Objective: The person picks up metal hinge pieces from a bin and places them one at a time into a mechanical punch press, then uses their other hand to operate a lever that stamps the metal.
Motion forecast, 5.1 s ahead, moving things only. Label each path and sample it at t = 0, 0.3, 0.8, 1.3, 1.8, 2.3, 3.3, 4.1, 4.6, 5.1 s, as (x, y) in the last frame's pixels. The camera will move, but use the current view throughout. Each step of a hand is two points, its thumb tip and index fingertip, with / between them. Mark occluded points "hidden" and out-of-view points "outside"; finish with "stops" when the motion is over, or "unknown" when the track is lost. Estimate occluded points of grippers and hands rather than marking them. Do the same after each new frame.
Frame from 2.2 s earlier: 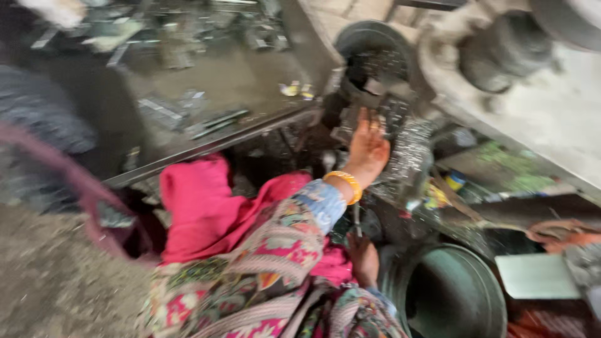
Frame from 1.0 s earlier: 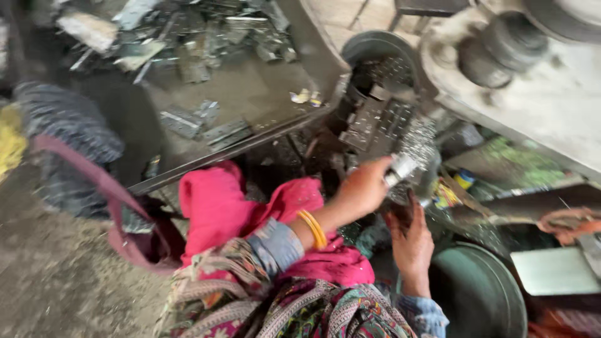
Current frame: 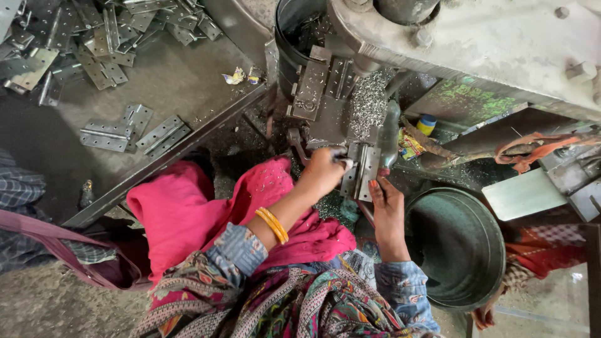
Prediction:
steel hinge with holes: (361, 172) (331, 123) (335, 106) (335, 108) (331, 96) (334, 93) (340, 80) (336, 120) (335, 114) (335, 115)
steel hinge with holes: (340, 80) (340, 80) (343, 74) (345, 73) (338, 64) (343, 61) hidden hidden hidden hidden
bent metal press lever: (366, 212) (343, 182) (338, 193) (338, 195) (336, 190) (336, 190) (342, 190) stops
left hand: (352, 163)/(350, 154) (330, 132)/(322, 111) (330, 124)/(325, 114) (308, 114)/(309, 94) (298, 103)/(304, 88) (302, 101)/(313, 86) (323, 106)/(319, 89) (340, 132)/(327, 137) (326, 131)/(328, 116) (328, 135)/(323, 120)
right hand: (369, 182)/(368, 185) (352, 191)/(362, 179) (338, 207)/(347, 204) (337, 211)/(346, 213) (335, 207)/(347, 208) (337, 207)/(346, 212) (340, 213)/(355, 207) (341, 197)/(357, 181) (340, 210)/(355, 202) (344, 207)/(354, 207)

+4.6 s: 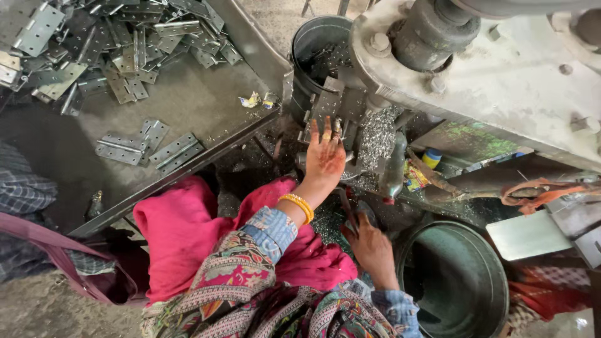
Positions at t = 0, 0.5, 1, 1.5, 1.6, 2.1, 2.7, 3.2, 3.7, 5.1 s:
steel hinge with holes: (346, 134) (346, 133) (346, 126) (344, 121) (343, 116) (347, 120) (348, 115) (348, 110) (345, 105) (353, 106)
left hand: (334, 149)/(337, 135) (336, 153)/(332, 138) (328, 142)/(329, 129) (319, 123)/(326, 107) (321, 124)/(320, 107) (309, 126)/(322, 113) (327, 143)/(331, 126) (331, 136)/(332, 121) (326, 131)/(328, 112) (319, 127)/(321, 114)
right hand: (344, 227)/(359, 220) (346, 224)/(356, 225) (344, 225)/(352, 226) (340, 229)/(350, 229) (342, 227)/(353, 226) (341, 227)/(351, 227) (345, 226)/(356, 225) (341, 225)/(349, 225) (336, 228)/(343, 230) (339, 232)/(345, 234)

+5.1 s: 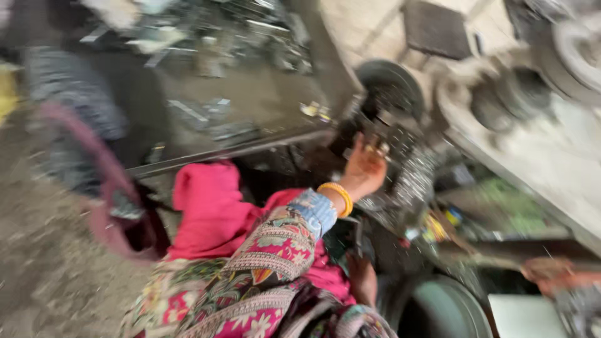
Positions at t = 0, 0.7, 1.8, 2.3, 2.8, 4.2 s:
steel hinge with holes: (188, 115) (222, 114) (393, 163) (392, 166) (393, 163) (398, 146)
bent metal press lever: (358, 239) (374, 228) (368, 235) (363, 237) (360, 240) (365, 231)
left hand: (362, 154)/(367, 144) (231, 125)/(215, 104) (382, 182)/(377, 170) (376, 183)/(373, 171) (376, 180)/(378, 166) (379, 162)/(380, 151)
right hand: (350, 257)/(354, 262) (382, 242)/(401, 233) (366, 251)/(373, 252) (360, 254)/(366, 256) (354, 257)/(361, 260) (363, 252)/(371, 258)

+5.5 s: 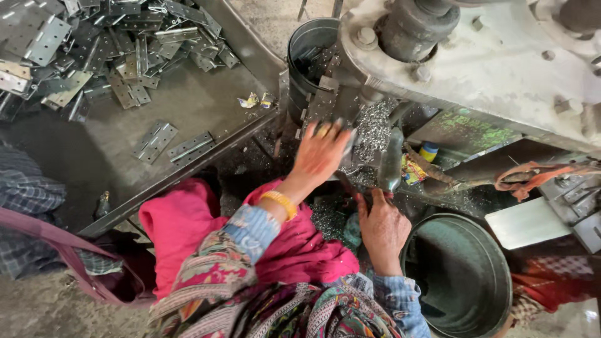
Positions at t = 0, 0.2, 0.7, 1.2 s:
steel hinge with holes: (347, 143) (349, 124) (346, 140) (341, 133)
bent metal press lever: (350, 189) (357, 201) (352, 203) (345, 207)
left hand: (342, 148)/(346, 135) (354, 138)/(351, 139) (338, 149)/(336, 138) (332, 144)/(333, 129)
right hand: (360, 198)/(373, 196) (360, 207)/(374, 202) (349, 222)/(365, 212) (348, 230)/(358, 228)

